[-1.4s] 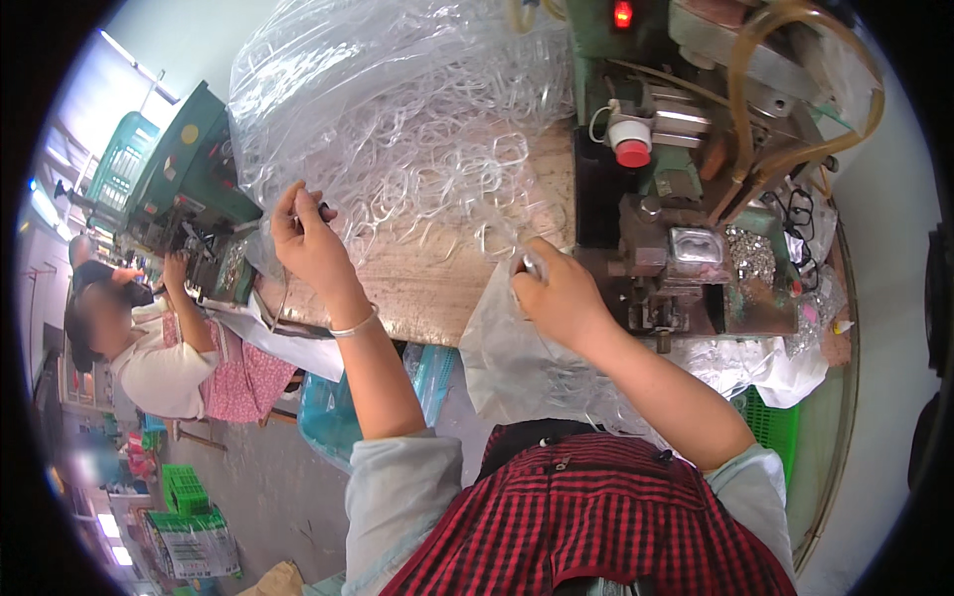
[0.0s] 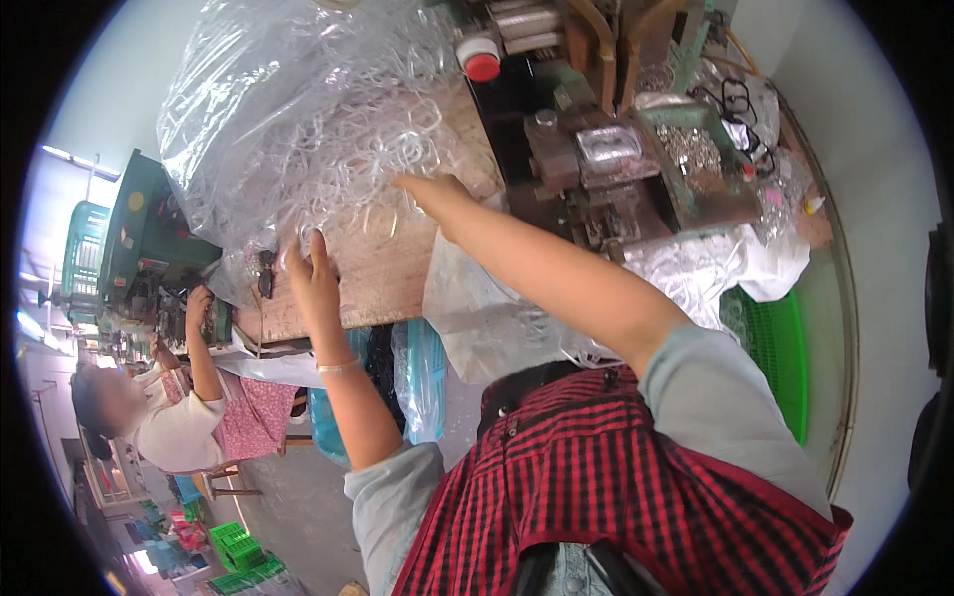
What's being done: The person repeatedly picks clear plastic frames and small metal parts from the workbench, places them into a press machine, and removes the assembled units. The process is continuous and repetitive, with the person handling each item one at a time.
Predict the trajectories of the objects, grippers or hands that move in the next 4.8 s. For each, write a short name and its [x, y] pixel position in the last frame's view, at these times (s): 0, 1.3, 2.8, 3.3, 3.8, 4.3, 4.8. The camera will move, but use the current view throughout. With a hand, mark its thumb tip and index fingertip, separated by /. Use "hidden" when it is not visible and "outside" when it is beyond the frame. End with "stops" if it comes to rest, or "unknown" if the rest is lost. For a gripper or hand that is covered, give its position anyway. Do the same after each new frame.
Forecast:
clear plastic eyeglass frame: hidden hidden [448, 89] [611, 286] [627, 216] stops
left hand: [312, 247]/[312, 241] [596, 267]/[606, 240] [397, 119]/[403, 88] [598, 305]/[617, 297] [600, 238]/[636, 223] [386, 263]/[376, 246] [410, 168]/[408, 162]
right hand: [392, 196]/[412, 197] [691, 186]/[696, 181] [595, 132]/[605, 83] [691, 169]/[683, 151] [709, 182]/[711, 171] [702, 173]/[704, 167] [712, 191]/[707, 183]

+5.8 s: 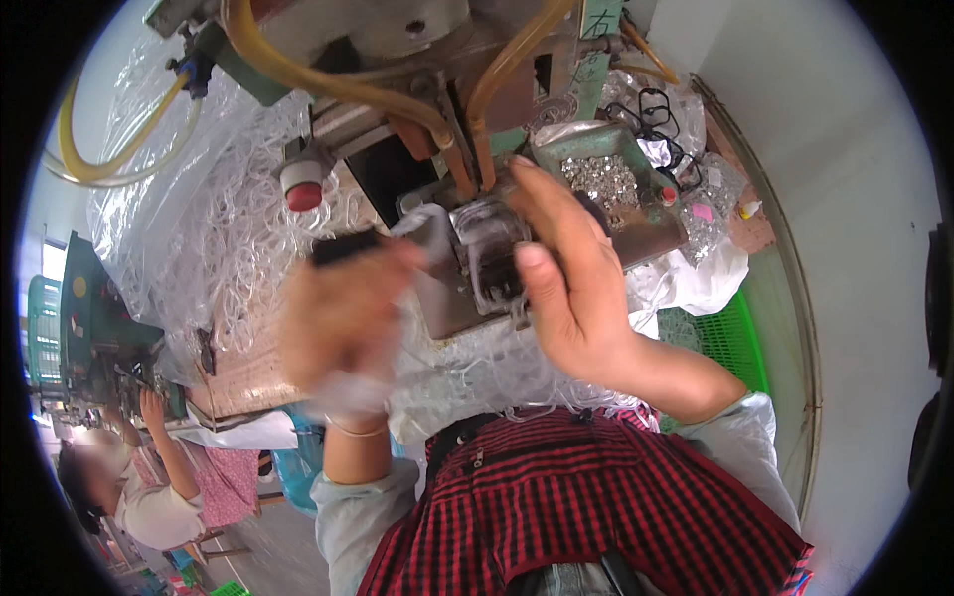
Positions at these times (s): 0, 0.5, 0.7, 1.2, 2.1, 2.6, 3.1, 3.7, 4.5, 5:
clear plastic eyeglass frame: [391, 298] [523, 288] [519, 292] [520, 290] [520, 290] [520, 290] hidden hidden hidden hidden
clear plastic eyeglass frame: hidden hidden hidden hidden [401, 406] [317, 279] [523, 294] stops
clear plastic eyeglass frame: hidden [328, 281] [328, 281] [328, 281] [328, 281] [328, 281] [328, 281] [328, 281] [328, 258] [526, 465]
left hand: [389, 298]/[401, 275] [501, 322]/[535, 301] [510, 333]/[534, 306] [352, 222]/[334, 213] [368, 404]/[372, 389] [316, 305]/[333, 281] [515, 318]/[535, 298] [226, 354]/[212, 340] [301, 253]/[313, 244] [513, 481]/[530, 481]
right hand: [528, 232]/[534, 163] [634, 220]/[638, 211] [623, 217]/[629, 208] [604, 199]/[605, 190] [505, 195]/[499, 143] [489, 220]/[497, 145] [663, 177]/[663, 156] [632, 203]/[636, 190] [511, 195]/[518, 145] [502, 212]/[504, 147]

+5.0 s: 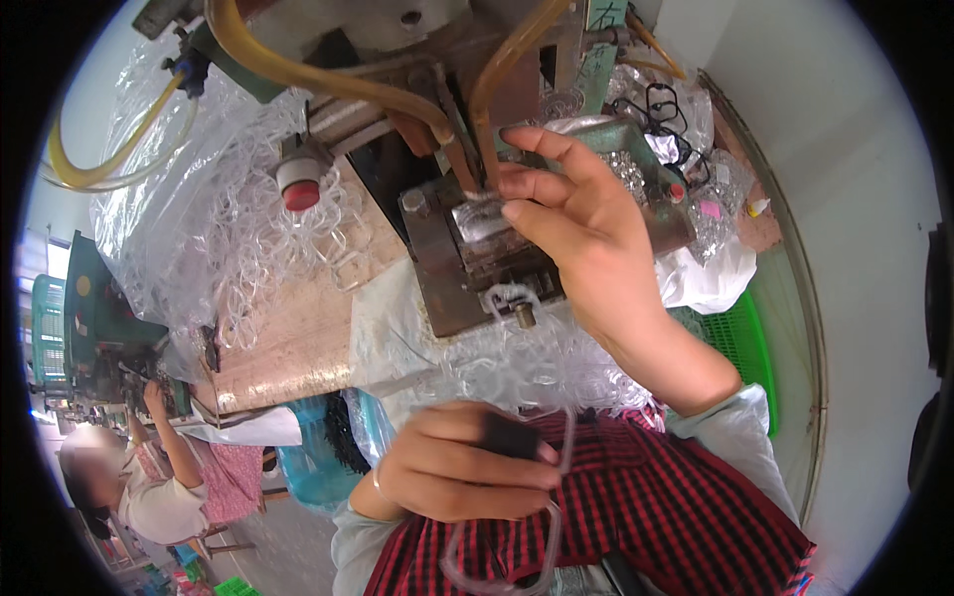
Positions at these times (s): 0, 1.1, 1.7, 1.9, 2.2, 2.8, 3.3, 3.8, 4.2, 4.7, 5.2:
clear plastic eyeglass frame: [529, 469] [527, 291] [527, 291] [527, 291] [527, 291] hidden hidden hidden hidden hidden hidden
clear plastic eyeglass frame: [346, 250] [346, 250] [340, 256] [323, 267] [341, 343] [223, 273] [528, 276] [528, 291] [496, 260] stops
left hand: [515, 485]/[533, 486] [255, 303]/[246, 286] [355, 259]/[349, 250] [334, 260]/[332, 260] [363, 324]/[379, 304] [204, 259]/[225, 209] [530, 266]/[553, 282] [517, 283]/[564, 303] [292, 218]/[283, 213] [410, 102]/[390, 93] [273, 188]/[277, 164]
right hand: [508, 207]/[511, 139] [639, 198]/[640, 188] [593, 211]/[589, 191] [511, 192]/[522, 138] [496, 196]/[512, 131] [485, 206]/[509, 129] [628, 162]/[642, 118] [655, 224]/[660, 212] [633, 219]/[643, 213] [610, 181]/[617, 182] [612, 199]/[620, 189]

